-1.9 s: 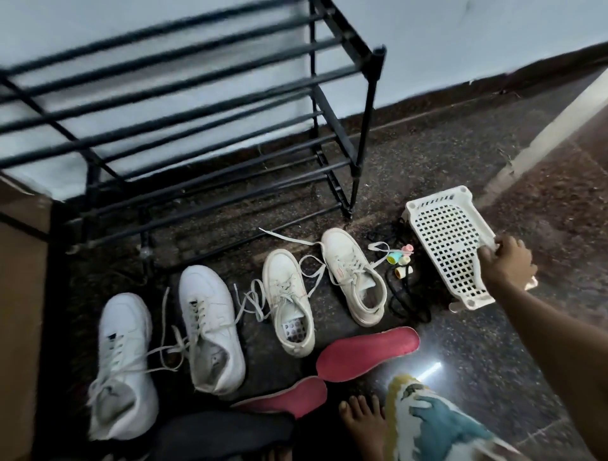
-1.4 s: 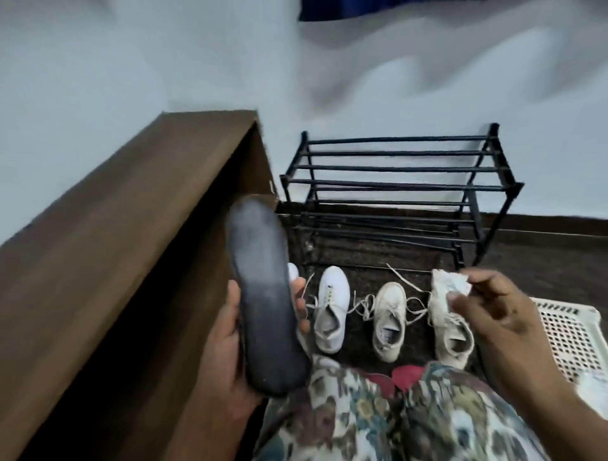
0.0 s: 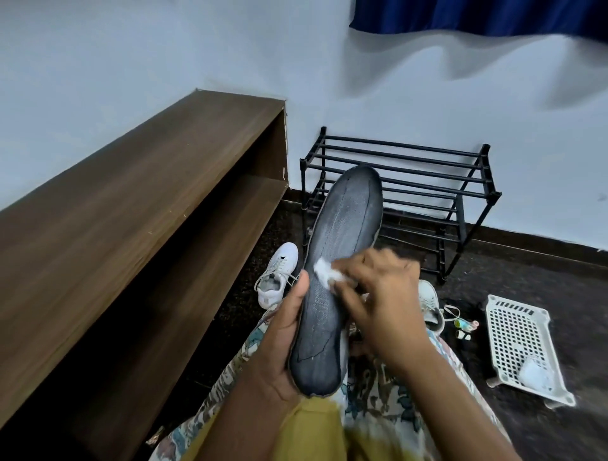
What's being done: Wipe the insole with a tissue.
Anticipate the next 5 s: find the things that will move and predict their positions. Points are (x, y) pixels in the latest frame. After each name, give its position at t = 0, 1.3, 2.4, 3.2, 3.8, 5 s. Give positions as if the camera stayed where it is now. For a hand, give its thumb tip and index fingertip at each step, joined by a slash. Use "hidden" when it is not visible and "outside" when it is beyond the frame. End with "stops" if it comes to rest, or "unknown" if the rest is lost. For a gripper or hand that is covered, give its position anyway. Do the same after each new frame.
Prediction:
white tissue: (328, 273) (330, 268) (338, 245) (360, 220) (354, 326) (327, 319)
dark grey insole: (334, 278) (337, 284) (349, 269) (352, 254) (323, 244) (330, 254)
left hand: (320, 271)/(366, 277) (312, 231)/(342, 231) (326, 204)/(377, 222) (327, 208)/(368, 217) (295, 208)/(338, 206) (305, 204)/(358, 217)
right hand: (333, 278)/(326, 267) (330, 272)/(323, 264) (334, 248)/(331, 241) (364, 218)/(361, 211) (350, 332)/(348, 315) (335, 321)/(325, 306)

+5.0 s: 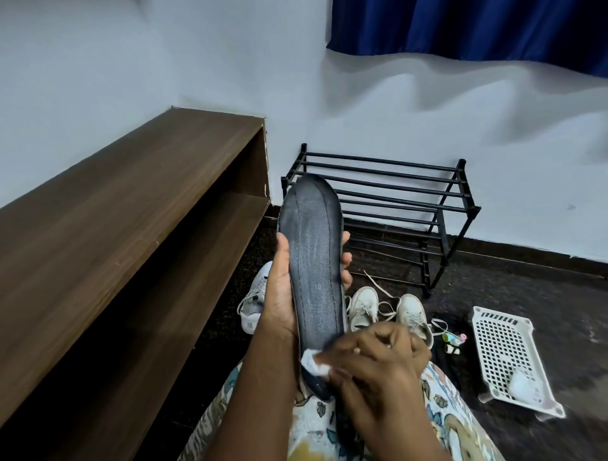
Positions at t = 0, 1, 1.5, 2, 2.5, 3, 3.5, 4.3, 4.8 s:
white tissue: (314, 363) (321, 270) (327, 368) (309, 294) (317, 280) (346, 204) (337, 226) (347, 269) (351, 251)
dark grey insole: (315, 283) (327, 280) (319, 279) (329, 271) (329, 277) (346, 292) (350, 294) (348, 289) (347, 286)
left hand: (286, 232)/(344, 241) (296, 233)/(359, 246) (286, 233)/(346, 233) (307, 230)/(374, 257) (292, 236)/(362, 249) (325, 242)/(372, 247) (327, 244)/(375, 248) (316, 239)/(378, 252) (314, 240)/(378, 250)
right hand: (324, 365)/(313, 349) (327, 270)/(318, 262) (336, 374)/(320, 366) (316, 296)/(301, 284) (320, 286)/(309, 277) (352, 215)/(341, 204) (337, 230)/(330, 224) (350, 277)/(339, 268) (359, 256)/(351, 245)

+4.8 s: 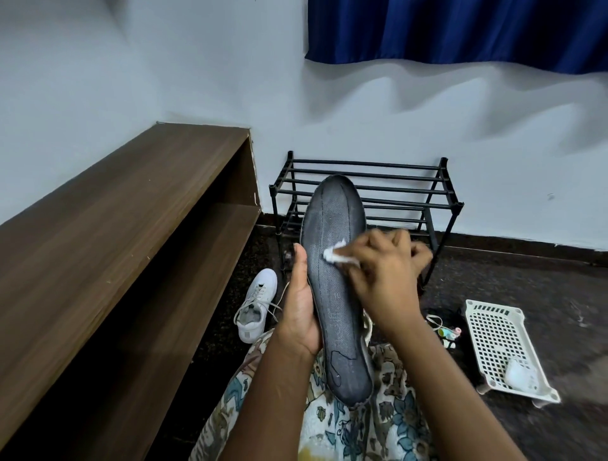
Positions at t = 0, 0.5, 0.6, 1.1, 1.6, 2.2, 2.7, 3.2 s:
white tissue: (337, 254) (327, 325) (327, 352) (347, 315) (330, 319) (384, 350) (314, 224) (325, 364)
dark grey insole: (335, 288) (320, 282) (316, 282) (322, 281) (314, 280) (311, 278) (324, 282) (314, 281)
left hand: (301, 246)/(363, 252) (286, 243)/(343, 247) (283, 244)/(342, 244) (283, 245)/(344, 242) (278, 244)/(336, 240) (269, 243)/(326, 235) (290, 244)/(344, 243) (278, 244)/(339, 243)
right hand: (345, 258)/(336, 248) (329, 330)/(320, 312) (339, 358)/(321, 343) (359, 319)/(343, 304) (341, 324)/(326, 314) (385, 359)/(371, 342) (321, 227)/(314, 221) (323, 375)/(318, 359)

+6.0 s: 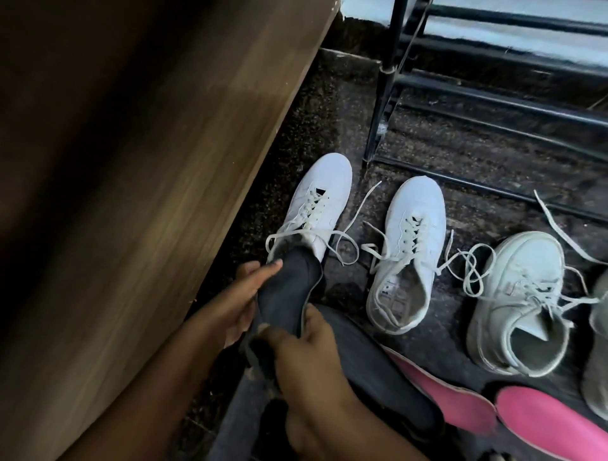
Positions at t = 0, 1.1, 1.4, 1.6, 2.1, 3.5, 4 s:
dark grey insole: (283, 306) (277, 294) (224, 381) (272, 378) (284, 366) hidden hidden
left hand: (281, 260)/(274, 263) (291, 225)/(300, 213) (283, 235)/(279, 219) (311, 291)/(302, 289) (303, 310)/(296, 313) unknown
right hand: (256, 334)/(259, 304) (271, 311)/(289, 270) (234, 401)/(239, 366) (292, 382)/(292, 365) (312, 407)/(318, 383) unknown

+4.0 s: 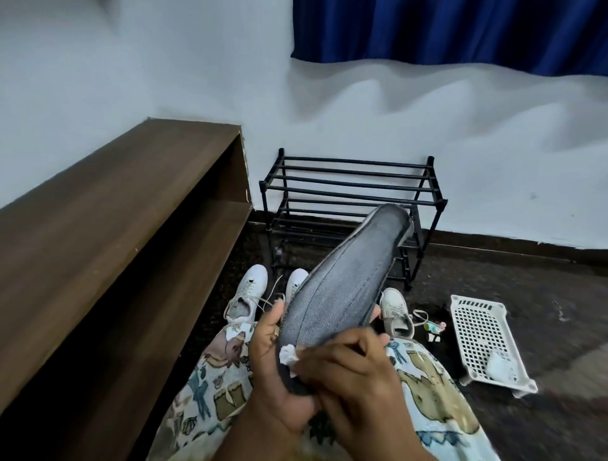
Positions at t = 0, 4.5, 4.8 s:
white tissue: (289, 356) (326, 280) (338, 272)
right hand: (305, 364)/(289, 361) (333, 280)/(329, 268) unknown

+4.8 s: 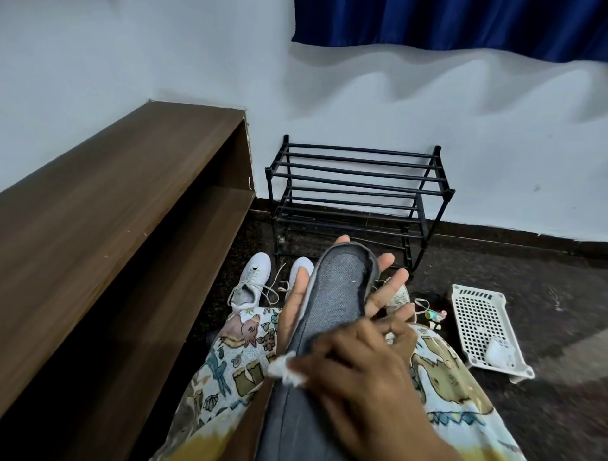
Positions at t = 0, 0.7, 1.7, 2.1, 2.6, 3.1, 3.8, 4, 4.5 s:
white tissue: (362, 257) (391, 238) (429, 235) (361, 220) (339, 337) hidden hidden hidden (361, 285)
dark grey insole: hidden (325, 363) (327, 355) (263, 277) (281, 311) (272, 361) (275, 355) (275, 355) hidden
pink insole: hidden hidden hidden (316, 354) (316, 354) (316, 354) (317, 352) (326, 343) (328, 254)

